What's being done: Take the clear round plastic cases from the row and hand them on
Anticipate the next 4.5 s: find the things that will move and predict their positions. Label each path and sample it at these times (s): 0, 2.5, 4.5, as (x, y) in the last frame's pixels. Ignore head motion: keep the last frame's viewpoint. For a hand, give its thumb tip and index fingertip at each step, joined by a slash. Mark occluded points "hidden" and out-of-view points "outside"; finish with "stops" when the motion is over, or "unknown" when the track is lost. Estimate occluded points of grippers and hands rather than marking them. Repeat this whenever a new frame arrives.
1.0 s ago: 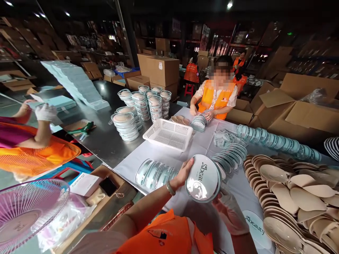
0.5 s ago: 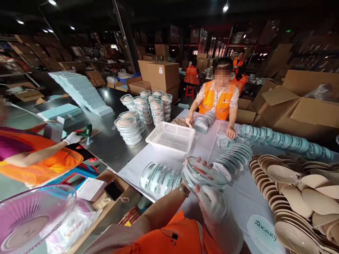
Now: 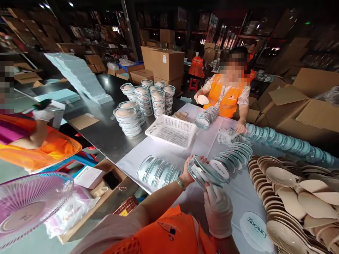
clear round plastic case with beauty label: (206, 174) (206, 191) hidden
bunch of clear round plastic cases: (158, 173) (158, 173) (165, 173)
right hand: (208, 189)/(205, 187) (218, 200)/(215, 195) (177, 170)/(176, 166)

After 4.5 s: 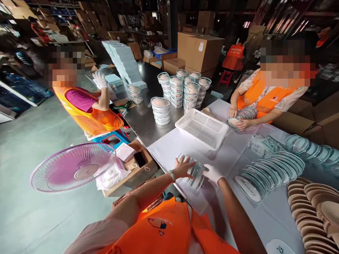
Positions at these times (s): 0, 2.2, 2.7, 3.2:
bunch of clear round plastic cases: (193, 173) (218, 201) (215, 202) (220, 202)
left hand: (195, 182)/(197, 164) (212, 207)/(221, 187) (211, 181)/(209, 174) (211, 182)/(211, 175)

